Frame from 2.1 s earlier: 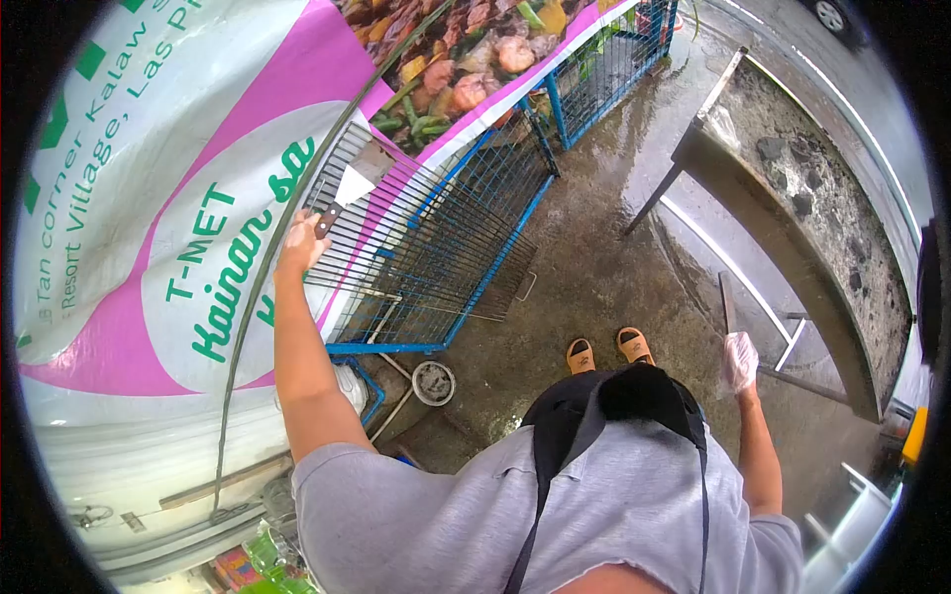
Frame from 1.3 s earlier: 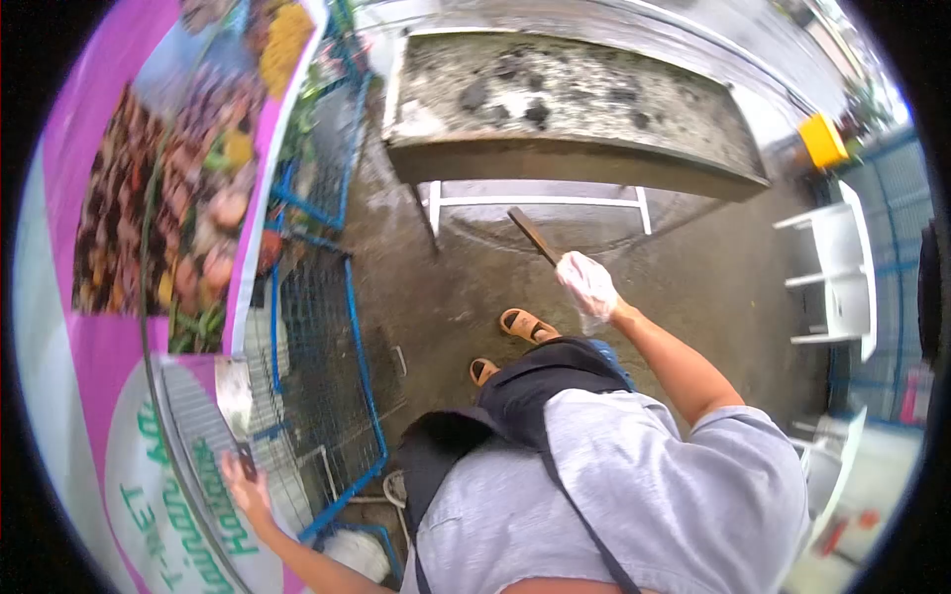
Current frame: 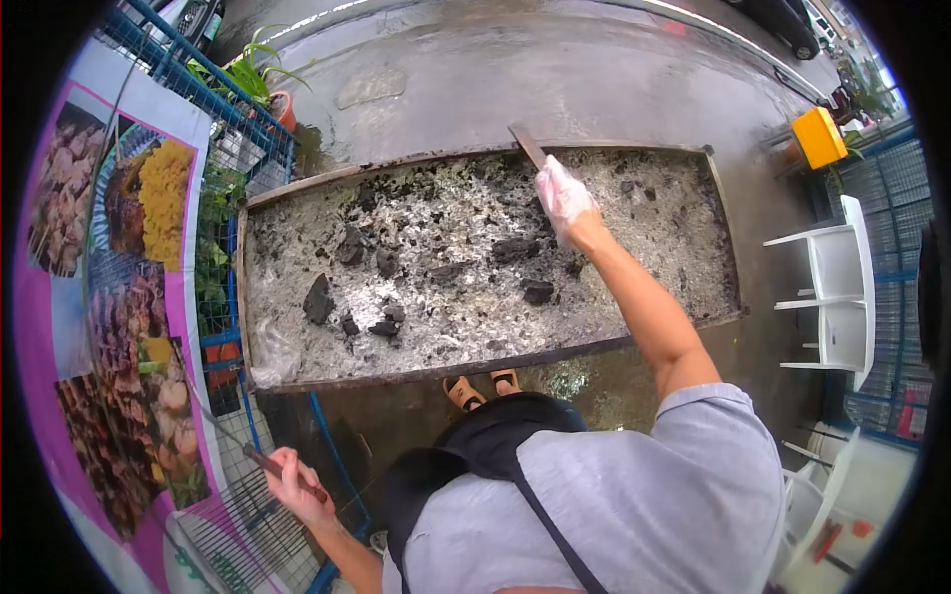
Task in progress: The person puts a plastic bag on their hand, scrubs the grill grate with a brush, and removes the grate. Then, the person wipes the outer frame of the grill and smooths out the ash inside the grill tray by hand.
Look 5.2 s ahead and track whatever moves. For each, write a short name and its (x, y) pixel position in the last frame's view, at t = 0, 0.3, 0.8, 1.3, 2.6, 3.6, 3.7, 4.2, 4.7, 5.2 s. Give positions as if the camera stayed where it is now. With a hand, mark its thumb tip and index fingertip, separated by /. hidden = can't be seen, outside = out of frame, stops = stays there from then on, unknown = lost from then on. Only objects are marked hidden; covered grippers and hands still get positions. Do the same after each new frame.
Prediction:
metal spatula with wooden handle: (235, 438) (230, 437) (219, 457) (219, 452) (228, 489) (280, 560) (279, 562) (244, 502) (243, 458) (288, 488)
wooden-handled grill brush: (532, 150) (514, 159) (393, 158) (360, 169) (391, 172) (247, 342) (240, 298) (305, 396) (472, 388) (521, 395)
left hand: (288, 456)/(288, 457) (285, 456)/(284, 457) (274, 477)/(274, 478) (271, 471)/(271, 470) (275, 499)/(275, 500) (321, 556)/(322, 558) (321, 557)/(322, 560) (291, 512)/(291, 513) (292, 485)/(292, 484) (335, 505)/(334, 507)
right hand: (545, 175)/(551, 175) (522, 178)/(523, 176) (405, 185)/(410, 179) (385, 187)/(389, 191) (405, 189)/(416, 185) (274, 325)/(266, 320) (274, 316)/(264, 310) (342, 412)/(328, 393) (482, 426)/(488, 400) (543, 435)/(551, 405)

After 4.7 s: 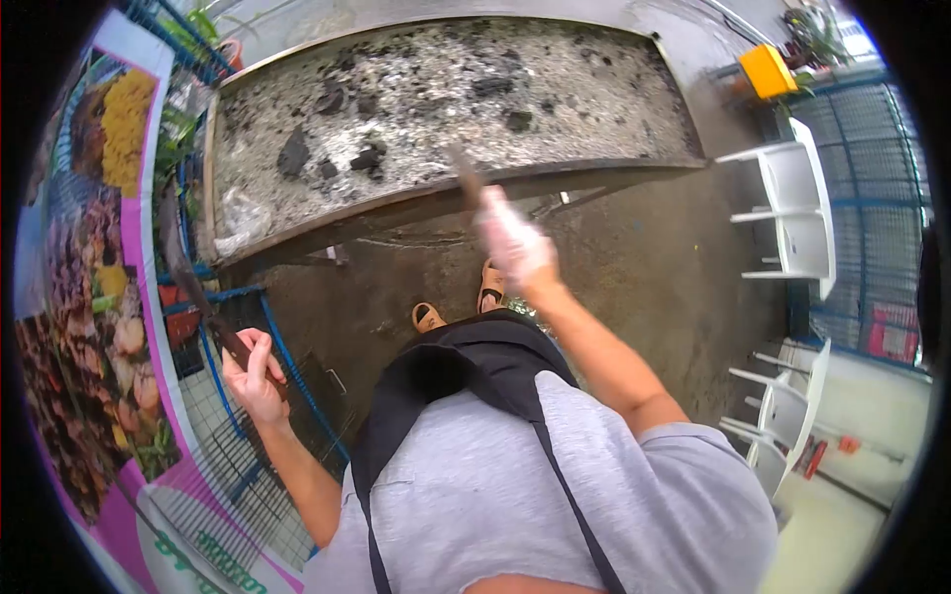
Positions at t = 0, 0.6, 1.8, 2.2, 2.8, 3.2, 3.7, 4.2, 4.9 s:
metal spatula with wooden handle: (199, 301) (256, 304) (428, 400) (371, 454) (363, 477) (368, 470) stops
wooden-handled grill brush: (471, 181) (524, 184) (693, 179) (602, 217) (403, 225) (455, 201) (378, 216) (431, 220) (385, 230)
left hand: (260, 335)/(260, 337) (318, 335)/(317, 340) (488, 407)/(485, 415) (433, 449)/(431, 455) (414, 464)/(415, 467) (410, 456)/(411, 459) stops
right hand: (486, 224)/(489, 196) (553, 228)/(553, 203) (688, 205)/(688, 187) (641, 211)/(623, 205) (406, 189)/(408, 179) (468, 177)/(471, 171) (418, 182)/(402, 191) (431, 191)/(411, 190) (376, 211)/(387, 194)

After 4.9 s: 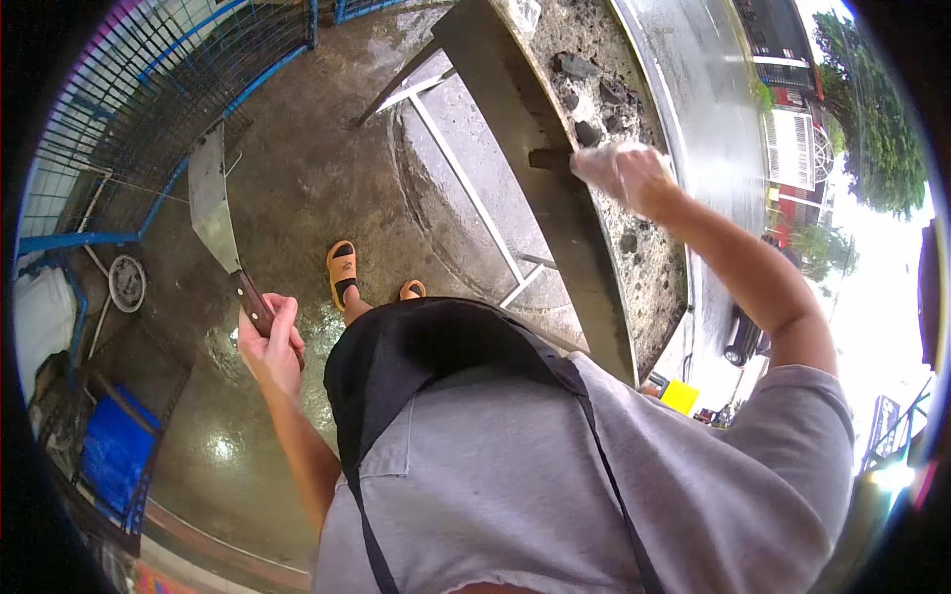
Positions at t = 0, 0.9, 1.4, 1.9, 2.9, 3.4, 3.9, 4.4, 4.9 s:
metal spatula with wooden handle: (226, 252) (207, 275) (226, 255) (232, 250) (418, 438) (396, 497) (392, 498) (417, 492) (414, 496)
wooden-handled grill brush: (554, 160) (491, 95) (568, 248) (556, 202) (588, 343) (606, 389) (618, 402) (626, 417) (615, 378)
left hand: (286, 296)/(281, 302) (271, 308)/(266, 314) (282, 303)/(277, 307) (288, 313)/(281, 315) (451, 457)/(442, 458) (434, 504)/(426, 505) (426, 507)/(418, 506) (444, 503)/(436, 501) (441, 506)/(432, 507)
right hand: (583, 149)/(594, 157) (526, 117)/(530, 115) (596, 247)/(589, 237) (592, 243)/(586, 226) (611, 362)/(610, 357) (618, 390)/(623, 382) (636, 405)/(639, 402) (643, 428)/(642, 424) (635, 406)/(627, 392)

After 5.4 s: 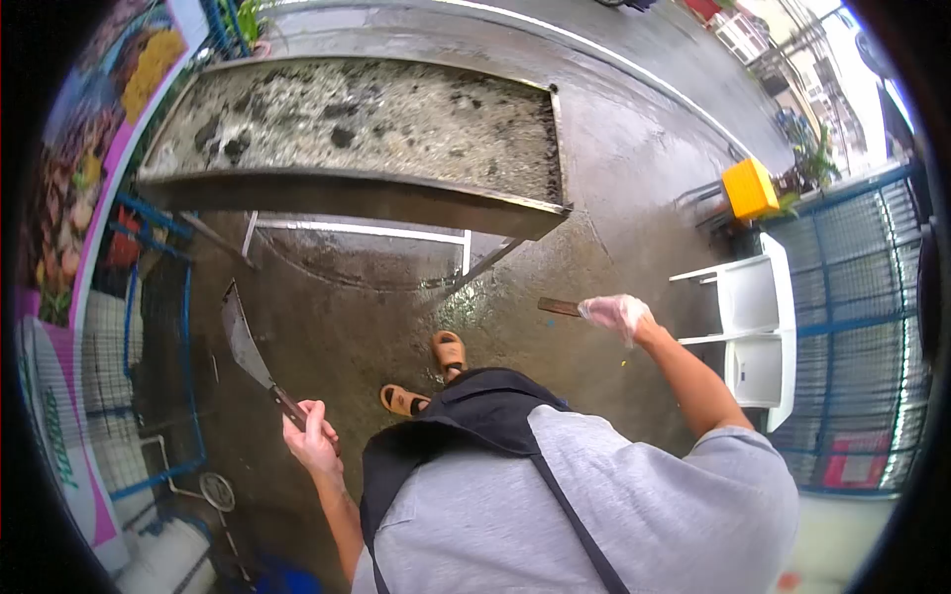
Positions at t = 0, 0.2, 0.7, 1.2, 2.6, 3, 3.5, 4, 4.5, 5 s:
metal spatula with wooden handle: (264, 376) (304, 333) (542, 214) (548, 119) (683, 261) (694, 293) (701, 317) (696, 317) stops
wooden-handled grill brush: (565, 307) (609, 283) (583, 174) (569, 164) (614, 104) (604, 124) (591, 181) (588, 179) (585, 176) (585, 225)
left hand: (316, 403)/(314, 409) (363, 364)/(359, 370) (573, 247)/(564, 244) (571, 153)/(561, 151) (682, 236)/(679, 241) (692, 265)/(690, 270) (698, 287)/(695, 291) stops
right hand: (596, 315)/(590, 309) (626, 298)/(622, 289) (601, 189)/(594, 176) (584, 178)/(578, 164) (599, 90)/(593, 87) (596, 104)/(589, 103) (598, 151)/(587, 150) (597, 146)/(587, 145) (586, 167)/(577, 163) (594, 192)/(584, 190)

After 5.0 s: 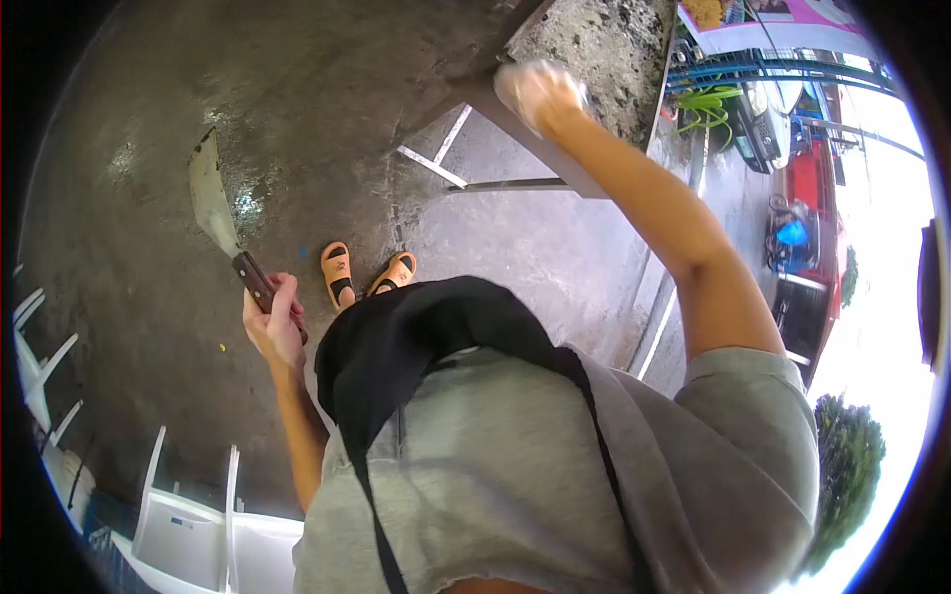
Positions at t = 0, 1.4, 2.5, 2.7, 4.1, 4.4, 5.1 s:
metal spatula with wooden handle: (229, 242) (268, 222) (787, 256) (791, 191) (799, 22) stops
wooden-handled grill brush: (478, 82) (580, 181) (696, 241) hidden (688, 17) (706, 16) (703, 33)
left hand: (288, 279)/(281, 279) (315, 300)/(303, 295) (749, 278)/(740, 273) (755, 217)/(747, 215) (787, 40)/(784, 39) stops
right hand: (525, 109)/(527, 104) (605, 210)/(611, 204) (704, 230)/(708, 224) (725, 183)/(724, 179) (684, 26)/(682, 26) (708, 20)/(702, 9) (706, 51)/(701, 49)

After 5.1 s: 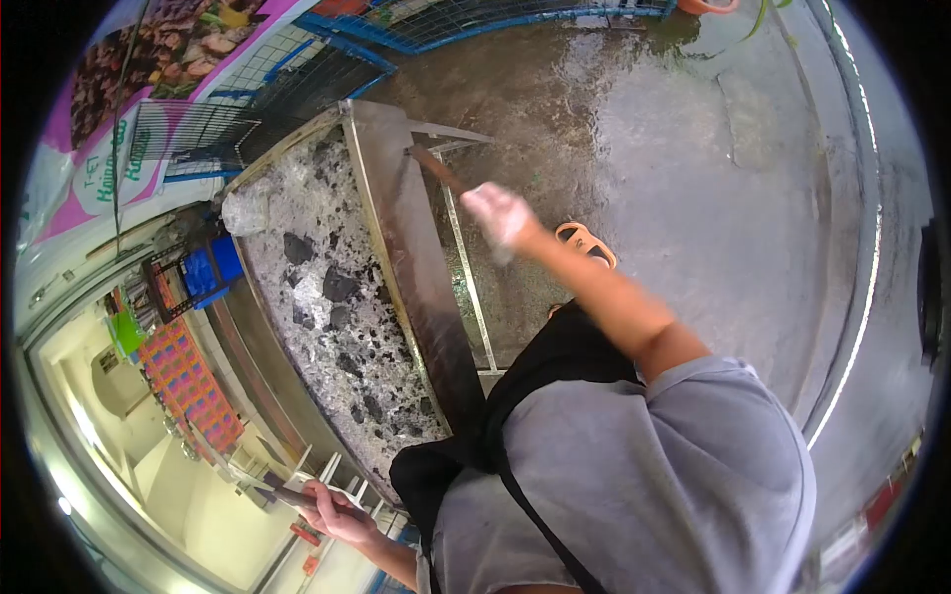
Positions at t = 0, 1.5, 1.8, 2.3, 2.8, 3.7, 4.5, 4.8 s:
metal spatula with wooden handle: (264, 487) (468, 558) (512, 538) (547, 530) (563, 523) (577, 513) (584, 504) (585, 502)
wooden-handled grill brush: (443, 174) (383, 183) (390, 198) (397, 276) hidden hidden hidden hidden
left hand: (314, 486)/(316, 489) (492, 526)/(495, 526) (536, 501)/(544, 505) (567, 497)/(569, 496) (584, 490)/(587, 487) (587, 483)/(591, 481) (589, 475)/(594, 472) (590, 475)/(595, 471)
right hand: (481, 202)/(480, 194) (376, 151)/(362, 149) (382, 172)/(378, 168) (373, 255)/(365, 257) (389, 343)/(387, 331) (404, 370)/(401, 363) (435, 394)/(437, 383) (423, 372)/(423, 364)

